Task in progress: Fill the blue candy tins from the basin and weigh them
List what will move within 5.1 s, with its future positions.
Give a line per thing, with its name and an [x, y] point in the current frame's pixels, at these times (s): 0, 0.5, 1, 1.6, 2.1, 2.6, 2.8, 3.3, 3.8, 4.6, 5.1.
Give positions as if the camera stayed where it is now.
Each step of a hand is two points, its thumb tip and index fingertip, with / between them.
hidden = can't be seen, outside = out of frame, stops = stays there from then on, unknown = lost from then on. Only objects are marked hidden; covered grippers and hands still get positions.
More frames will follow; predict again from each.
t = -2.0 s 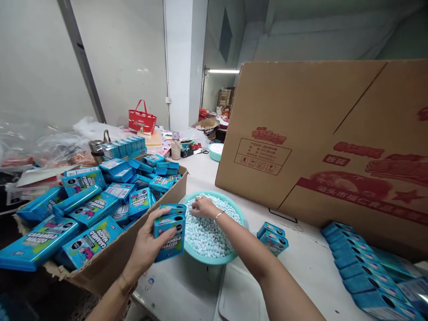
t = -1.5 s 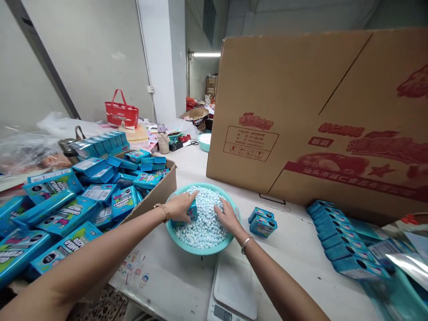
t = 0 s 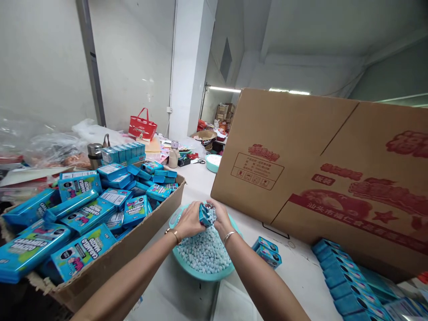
blue candy tin: [207, 211] [203, 215] [203, 229] [208, 213] [206, 214] [205, 216] [206, 214] [205, 214] [205, 213] [191, 229] [193, 218]
blue candy tin: [204, 218] [202, 224] [202, 235] [206, 221] [203, 221] [203, 223] [203, 221] [204, 222] [205, 224] [185, 244] [191, 229]
left hand: [204, 223]/[205, 207] [202, 230]/[204, 210] [196, 242]/[207, 228] [208, 228]/[206, 208] stops
right hand: [209, 198]/[209, 201] [207, 199]/[204, 201] [221, 226]/[221, 224] [216, 201]/[216, 203] unknown

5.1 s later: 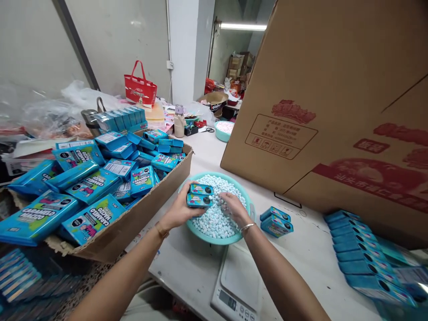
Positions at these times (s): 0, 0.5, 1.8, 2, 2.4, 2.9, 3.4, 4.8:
blue candy tin: [201, 190] [214, 182] [252, 262] [251, 258] [283, 234] stops
blue candy tin: [199, 202] [213, 192] [253, 284] [251, 277] [207, 271] [189, 250] [198, 251] [190, 253]
handful of pale blue candies: hidden hidden hidden hidden hidden [229, 195] [226, 192] [327, 294]
left hand: [207, 211]/[201, 185] [218, 201]/[213, 178] [260, 305]/[256, 248] [257, 297]/[261, 271] [211, 281]/[213, 271] [194, 260]/[190, 237] [208, 283]/[209, 257] [188, 267]/[183, 241]
right hand: [220, 193]/[221, 197] [229, 170]/[226, 170] [304, 248]/[296, 245] [302, 244]/[294, 242] [216, 217]/[217, 204] [227, 187]/[225, 191] [224, 184]/[224, 191] [323, 282]/[332, 290]

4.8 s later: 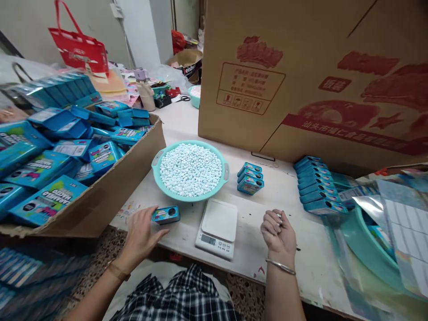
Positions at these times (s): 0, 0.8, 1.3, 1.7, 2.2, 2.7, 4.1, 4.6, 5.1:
blue candy tin: [165, 215] [224, 211] [224, 211] [224, 211] [226, 212] [223, 211] [251, 192] stops
handful of pale blue candies: [280, 219] [279, 223] [275, 219] [263, 207] hidden hidden hidden hidden hidden
left hand: [166, 226]/[158, 207] [213, 219]/[210, 196] [178, 216]/[172, 196] [221, 224]/[223, 197] [226, 219]/[229, 195] [221, 218]/[222, 193] [155, 171]/[137, 139] outside outside
right hand: [278, 212]/[283, 216] [279, 214]/[282, 220] [275, 208]/[278, 214] [269, 194]/[265, 199] [238, 202]/[233, 203] [263, 201]/[257, 203] unknown

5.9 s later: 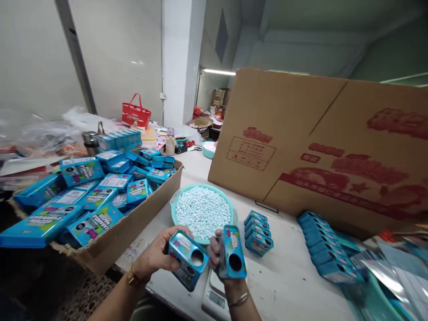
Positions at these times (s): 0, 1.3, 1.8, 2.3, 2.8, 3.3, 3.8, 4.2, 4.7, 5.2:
blue candy tin: [187, 259] [203, 199] [199, 195] [197, 193] [195, 195] [196, 194] [195, 194] [202, 202] [199, 191] [197, 188]
blue candy tin: [232, 252] [206, 193] [203, 189] [200, 188] [199, 189] [200, 189] [199, 190] [205, 197] [203, 187] [201, 184]
left hand: [180, 267]/[191, 242] [201, 206]/[200, 196] [205, 199]/[197, 185] [204, 202]/[199, 186] [202, 199]/[196, 186] [203, 200]/[197, 186] [201, 203]/[197, 189] [202, 208]/[203, 198] [205, 196]/[199, 184] [203, 195]/[197, 183]
right hand: [227, 235]/[215, 238] [205, 189]/[203, 194] [210, 180]/[208, 182] unknown

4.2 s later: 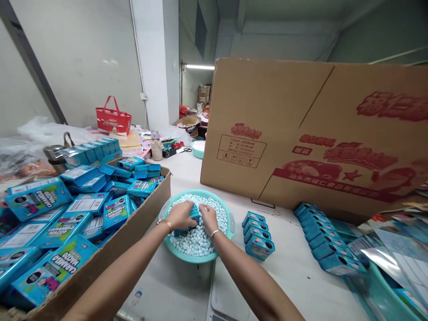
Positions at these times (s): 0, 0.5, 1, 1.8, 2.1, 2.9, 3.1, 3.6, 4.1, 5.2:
blue candy tin: [192, 217] [189, 206] [186, 202] [185, 205] [191, 208] [190, 222] [211, 265] [237, 291] [167, 279] [167, 274]
blue candy tin: [195, 210] [192, 199] [189, 196] [189, 198] [194, 199] [191, 206] [211, 241] [246, 273] [237, 270] [240, 272]
left hand: [195, 221]/[194, 209] [196, 207]/[188, 193] [194, 206]/[186, 193] [195, 210]/[187, 193] [197, 211]/[189, 195] [191, 228]/[182, 204] [220, 279]/[201, 229] [243, 306]/[235, 258] [175, 286]/[171, 269] [243, 289]/[240, 253]
right hand: [200, 204]/[199, 205] [194, 186]/[195, 187] [192, 188]/[193, 189] [202, 189]/[198, 194] [202, 185]/[196, 193] [211, 197]/[197, 199] [232, 231]/[214, 229] [256, 267]/[247, 270] [234, 231]/[229, 223] [255, 222]/[254, 227]

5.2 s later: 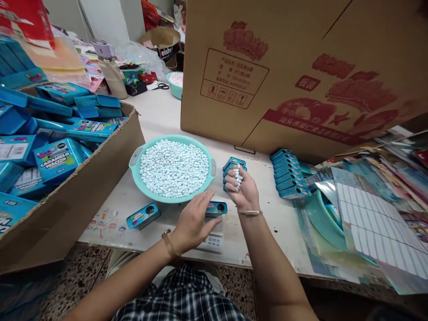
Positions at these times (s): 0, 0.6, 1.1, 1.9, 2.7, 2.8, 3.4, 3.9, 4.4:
blue candy tin: [215, 209] [222, 208] [215, 208] [215, 208] [215, 208] [215, 208] [221, 208] [244, 191] [238, 194]
handful of pale blue candies: [237, 177] [239, 195] [268, 200] hidden [270, 226] [270, 227] [271, 225] [279, 229] [261, 214]
left hand: [217, 220]/[217, 194] [223, 212]/[225, 202] [208, 213]/[207, 190] [197, 220]/[199, 205] [201, 208]/[205, 202] [205, 208]/[208, 204] [230, 213]/[234, 199] [250, 193]/[259, 185] [156, 221]/[144, 203]
right hand: [236, 165]/[235, 170] [245, 187]/[239, 191] [268, 195]/[270, 199] [237, 205]/[233, 210] [271, 221]/[268, 220] [271, 223]/[268, 223] [272, 221]/[268, 221] [280, 225]/[276, 225] [260, 212]/[264, 211]

